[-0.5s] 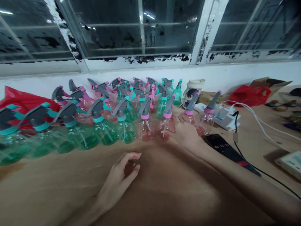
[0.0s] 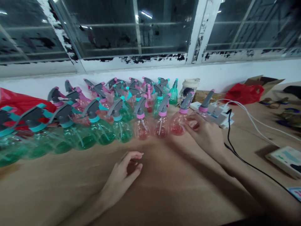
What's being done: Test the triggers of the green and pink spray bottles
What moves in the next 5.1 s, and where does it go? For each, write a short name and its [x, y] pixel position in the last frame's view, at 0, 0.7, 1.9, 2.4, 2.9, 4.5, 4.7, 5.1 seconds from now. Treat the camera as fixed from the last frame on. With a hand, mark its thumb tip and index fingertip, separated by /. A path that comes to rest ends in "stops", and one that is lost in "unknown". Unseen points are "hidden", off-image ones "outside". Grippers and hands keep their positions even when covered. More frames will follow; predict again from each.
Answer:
pink spray bottle with grey trigger head: [181, 119] [183, 130] [109, 175] [117, 162] [120, 161] hidden [121, 160] [120, 159]
left hand: [139, 164]/[142, 157] [152, 167]/[155, 162] [112, 163]/[118, 144] [122, 150]/[126, 149] [126, 149]/[127, 147] unknown
right hand: [185, 124]/[187, 120] [181, 131]/[191, 124] [133, 177]/[134, 158] [141, 169]/[141, 161] [144, 165]/[142, 154] stops

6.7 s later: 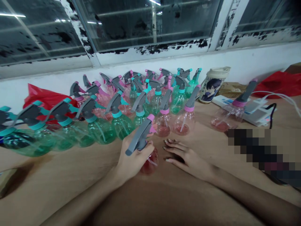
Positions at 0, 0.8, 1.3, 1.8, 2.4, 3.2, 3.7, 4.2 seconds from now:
pink spray bottle with grey trigger head: [146, 154] [147, 156] [162, 165] [181, 175] [219, 129] [209, 112] stops
pink spray bottle with grey trigger head: [231, 113] [231, 113] [231, 113] [231, 113] [231, 113] [231, 113] [232, 108] [245, 102]
left hand: [150, 142]/[153, 134] [151, 144]/[150, 146] unknown
right hand: [170, 162]/[164, 149] [170, 162]/[164, 149] [168, 169]/[163, 146] [172, 205]/[175, 162] [221, 141]/[221, 124] [210, 117]/[214, 106] [240, 106]/[241, 97] [254, 96]/[246, 98]

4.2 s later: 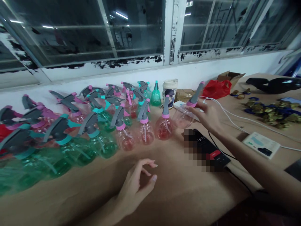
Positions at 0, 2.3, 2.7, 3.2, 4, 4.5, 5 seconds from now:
pink spray bottle with grey trigger head: [187, 112] hidden [103, 187] [105, 185] [102, 188] stops
right hand: [189, 108]/[187, 108] [134, 186]/[132, 167] [135, 185]/[131, 168] stops

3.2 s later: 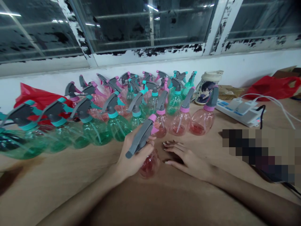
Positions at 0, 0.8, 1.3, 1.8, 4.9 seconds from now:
left hand: [151, 143]/[153, 135] [152, 140]/[152, 142] [149, 143]/[152, 141] [149, 143]/[154, 139] [149, 145]/[151, 143]

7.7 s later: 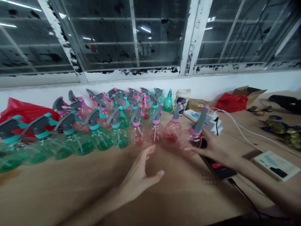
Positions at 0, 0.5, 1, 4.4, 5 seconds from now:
pink spray bottle with grey trigger head: [195, 138] [191, 123] [191, 124] [189, 127] [189, 127]
left hand: [161, 172]/[156, 149] [146, 169]/[144, 156] [146, 168]/[145, 157] [129, 156]/[129, 140] [121, 156]/[128, 145]
right hand: [190, 147]/[192, 133] [189, 128]/[191, 120] [192, 133]/[192, 119] [121, 197]/[125, 159] [142, 172]/[139, 160]

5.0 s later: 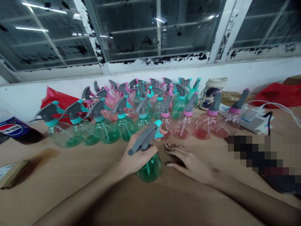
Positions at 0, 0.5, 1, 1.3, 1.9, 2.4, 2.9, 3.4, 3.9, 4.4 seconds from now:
left hand: [154, 145]/[161, 133] [153, 146]/[154, 146] [153, 145]/[154, 146] [156, 142]/[157, 143] [156, 145]/[161, 141] [154, 146]/[156, 146] [155, 145]/[156, 145] [154, 145]/[158, 144] [154, 145]/[157, 143] [153, 146]/[154, 147]

